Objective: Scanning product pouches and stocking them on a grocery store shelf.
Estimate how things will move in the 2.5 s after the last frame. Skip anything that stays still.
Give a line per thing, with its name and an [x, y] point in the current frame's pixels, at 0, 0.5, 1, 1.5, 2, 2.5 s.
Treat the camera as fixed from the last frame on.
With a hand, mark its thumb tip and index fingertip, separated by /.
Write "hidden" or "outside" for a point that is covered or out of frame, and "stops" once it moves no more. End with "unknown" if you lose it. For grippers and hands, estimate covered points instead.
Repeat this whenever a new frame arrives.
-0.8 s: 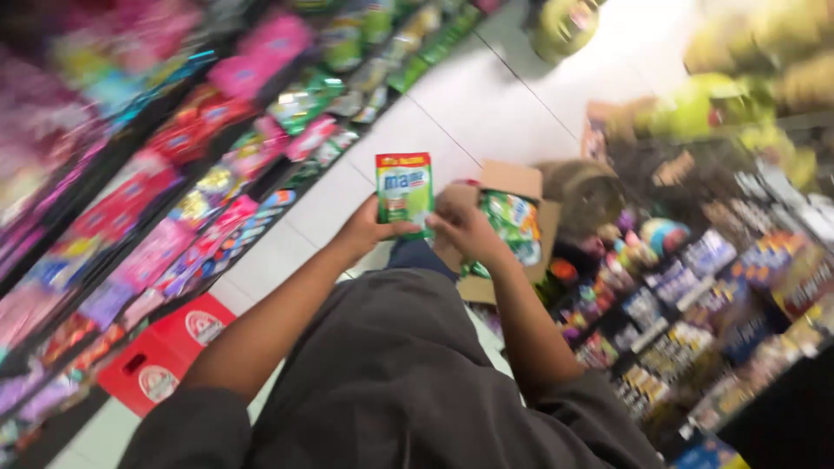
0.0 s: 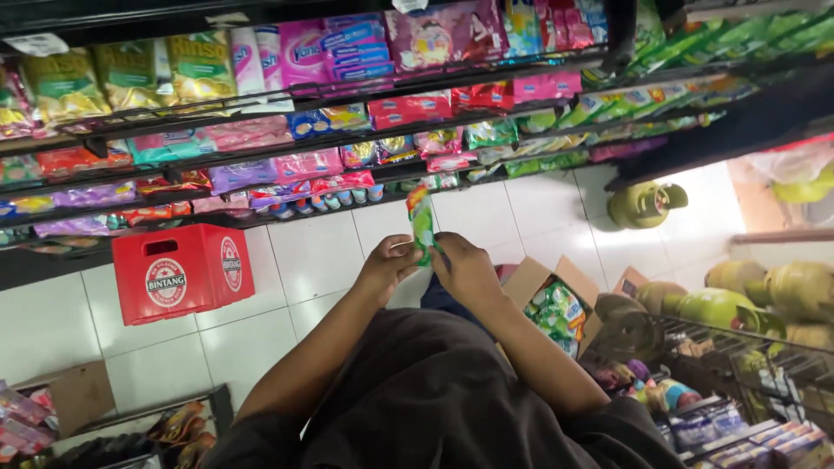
green Mama dish soap pouch: [421, 224] [390, 218] [399, 180] [373, 184] [337, 208] [352, 244]
black handheld barcode scanner: [619, 36] [619, 36] [630, 25] [543, 171] [432, 270] [435, 293]
left hand: [416, 251]/[411, 238] [416, 240]/[407, 214] [425, 211]/[388, 168] [405, 220]/[354, 175] [364, 245]/[315, 204] [374, 287]/[329, 219]
right hand: [432, 252]/[437, 243] [576, 129]/[559, 128] [635, 54]/[647, 59] [518, 194]/[520, 170] [439, 292]/[434, 278] [469, 270]/[445, 257]

